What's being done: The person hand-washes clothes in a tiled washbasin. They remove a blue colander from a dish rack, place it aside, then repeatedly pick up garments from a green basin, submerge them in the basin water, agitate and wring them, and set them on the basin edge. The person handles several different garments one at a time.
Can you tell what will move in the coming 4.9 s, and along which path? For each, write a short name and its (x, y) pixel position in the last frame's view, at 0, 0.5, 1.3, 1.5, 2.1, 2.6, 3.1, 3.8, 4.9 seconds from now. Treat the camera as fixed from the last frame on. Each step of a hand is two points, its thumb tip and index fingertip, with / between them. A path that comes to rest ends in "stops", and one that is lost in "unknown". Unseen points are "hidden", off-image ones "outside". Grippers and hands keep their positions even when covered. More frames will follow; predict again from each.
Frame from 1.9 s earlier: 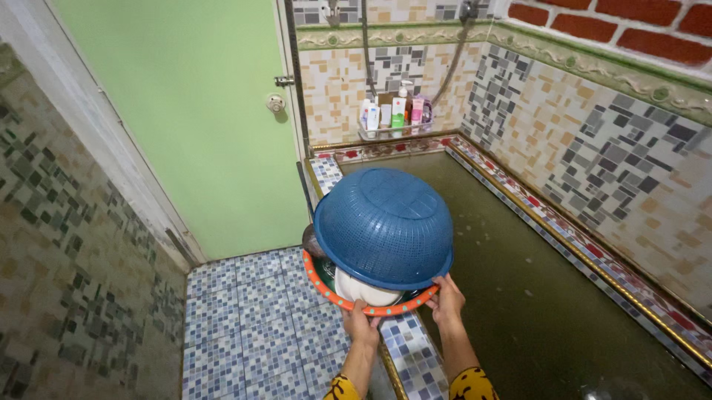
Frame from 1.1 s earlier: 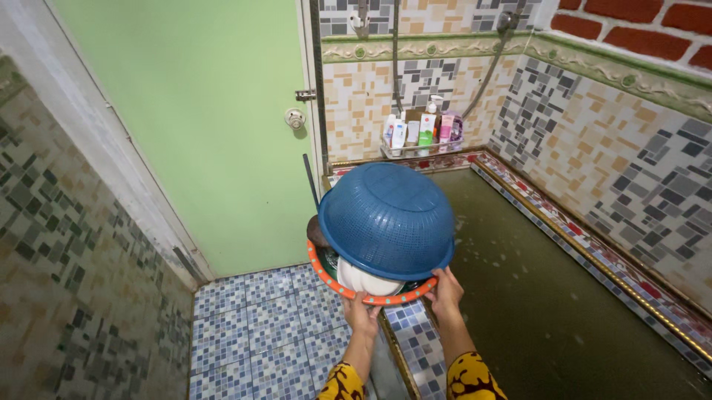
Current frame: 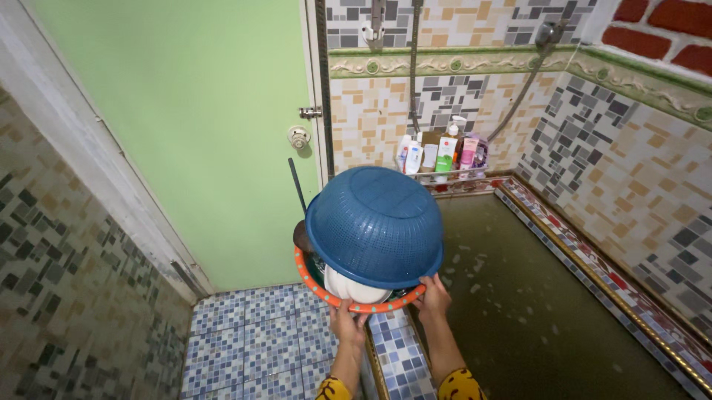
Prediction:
blue plastic colander: (375, 227) (370, 219) (365, 206) (363, 204) (364, 201) (363, 195) (393, 197) (502, 252) (483, 336)
orange-rimmed basin of dishes: (354, 277) (347, 268) (336, 247) (335, 245) (337, 246) (337, 244) (340, 238) (356, 219) (363, 231)
left hand: (349, 301)/(338, 292) (349, 292)/(340, 284) (345, 277)/(335, 270) (344, 274)/(334, 267) (346, 275)/(332, 267) (344, 280)/(327, 273) (350, 282)/(330, 276) (357, 265)/(342, 263) (389, 321)/(391, 316)
right hand: (421, 279)/(433, 272) (422, 276)/(428, 266) (420, 261)/(425, 255) (419, 257)/(423, 251) (423, 249)/(424, 242) (422, 248)/(421, 233) (444, 260)/(440, 240) (542, 319)/(559, 299) (464, 360)/(467, 343)

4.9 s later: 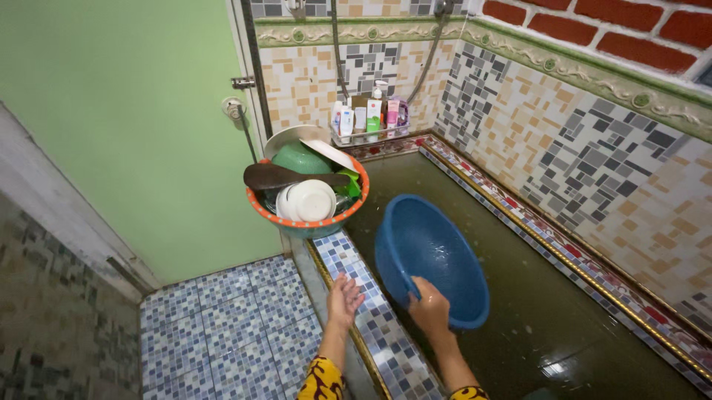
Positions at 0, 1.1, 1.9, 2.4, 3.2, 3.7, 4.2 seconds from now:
blue plastic colander: (429, 261) (367, 294) (367, 293) (367, 293) (367, 293) hidden hidden
left hand: (342, 275)/(344, 271) (313, 323)/(299, 323) (334, 309)/(319, 298) (480, 344)/(481, 332) outside outside outside
right hand: (412, 292)/(413, 277) (412, 314)/(414, 308) (454, 319)/(453, 319) (527, 374)/(523, 369) outside outside outside

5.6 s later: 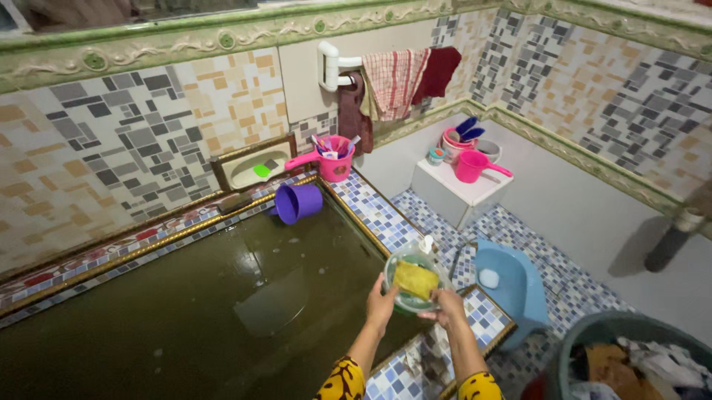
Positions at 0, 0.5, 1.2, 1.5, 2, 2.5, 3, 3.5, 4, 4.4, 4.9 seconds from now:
clear soap dispenser with yellow sponge: (415, 280) (389, 238) (369, 210) (365, 202) stops
left hand: (396, 287)/(383, 275) (372, 251)/(363, 244) (355, 222)/(350, 219) (355, 219)/(352, 213) (338, 265)/(332, 264) (350, 322)/(342, 332) (293, 348)/(289, 353) (301, 356)/(297, 360) (340, 342)/(342, 345) (456, 319)/(459, 323) (423, 315)/(424, 311)
right hand: (429, 292)/(429, 287) (403, 246)/(401, 244) (380, 214)/(382, 215) (379, 207)/(377, 202) (365, 238)/(365, 244) (351, 300)/(353, 313) (330, 365)/(332, 365) (369, 384)/(372, 352) (486, 329)/(473, 329) (471, 308)/(459, 302) (479, 324)/(479, 314)

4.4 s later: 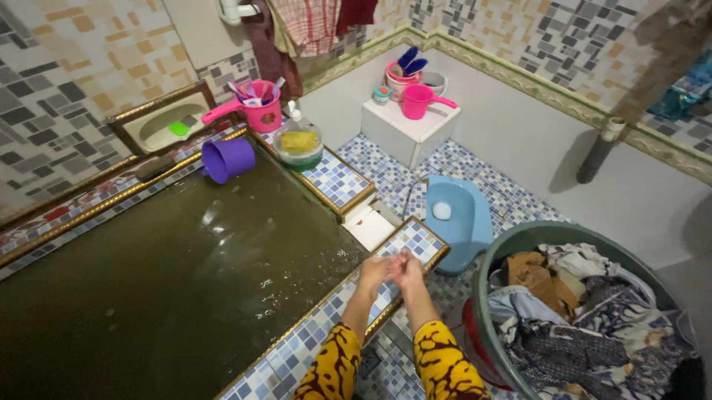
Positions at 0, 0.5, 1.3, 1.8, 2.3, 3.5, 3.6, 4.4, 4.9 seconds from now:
left hand: (392, 258)/(396, 261) (361, 258)/(362, 255) (339, 275)/(348, 277) (284, 278)/(281, 279) (321, 277)/(330, 278) (413, 268)/(413, 260) (424, 271)/(424, 263) (478, 300)/(457, 280) (477, 305)/(473, 293)
right hand: (407, 247)/(395, 242) (414, 261)/(414, 251) (327, 317)/(333, 296) (410, 272)/(413, 270) (309, 352)/(308, 326) (457, 259)/(458, 251) (472, 266)/(470, 260) outside outside

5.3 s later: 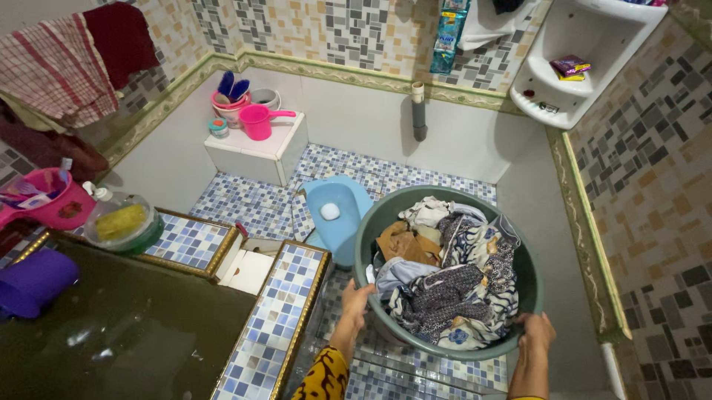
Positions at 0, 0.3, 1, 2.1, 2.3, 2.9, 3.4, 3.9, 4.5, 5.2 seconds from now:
large green laundry basin: (448, 271) (442, 264) (352, 234) (236, 252) (241, 249) (238, 250) stops
black and cream patterned garment: (461, 289) (461, 289) (461, 289) (461, 289) (461, 289) (251, 261) (253, 263) (238, 269) (219, 261) (189, 257)
left hand: (374, 289)/(366, 279) (366, 285)/(363, 277) (270, 294)/(265, 288) (151, 339)/(149, 337) (161, 331)/(155, 331) (187, 324)/(124, 326) (189, 318)/(149, 306) (223, 263)/(193, 248) (190, 265)/(180, 256) (177, 272)/(207, 250)
right hand: (521, 313)/(527, 303) (519, 303)/(533, 295) (437, 251)/(440, 237) (323, 236)/(318, 230) (319, 231)/(329, 224) (256, 299)/(257, 262) (265, 264)/(280, 243) (277, 218)/(270, 218) (255, 237)/(267, 210) (244, 215)/(232, 214)

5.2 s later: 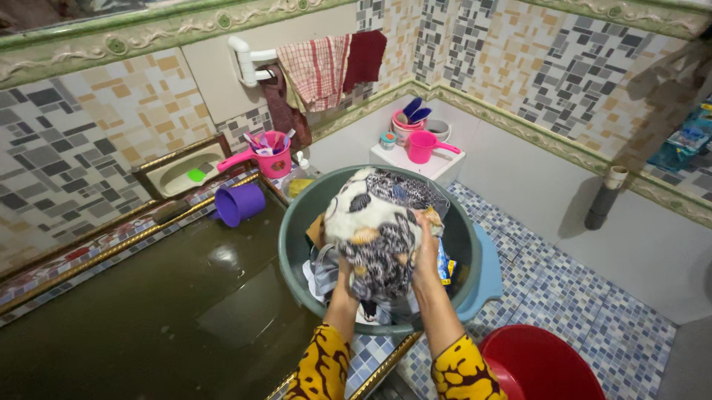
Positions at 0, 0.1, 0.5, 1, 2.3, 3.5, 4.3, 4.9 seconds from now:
black and cream patterned garment: (376, 231) (374, 229) (351, 226) (275, 245) (216, 327) (212, 316) (244, 323) (245, 325)
left hand: (344, 238)/(369, 233) (337, 235)/(361, 230) (310, 238)/(326, 227) (266, 250)/(259, 264) (178, 349)/(109, 348) (224, 355)/(196, 326) (221, 323)/(220, 330) (222, 323)/(229, 324)
right hand: (422, 219)/(410, 214) (415, 214)/(406, 208) (385, 206)/(398, 199) (297, 252)/(310, 218) (238, 310)/(264, 277) (236, 332)/(231, 303) (240, 303)/(258, 288) (237, 301)/(244, 303)

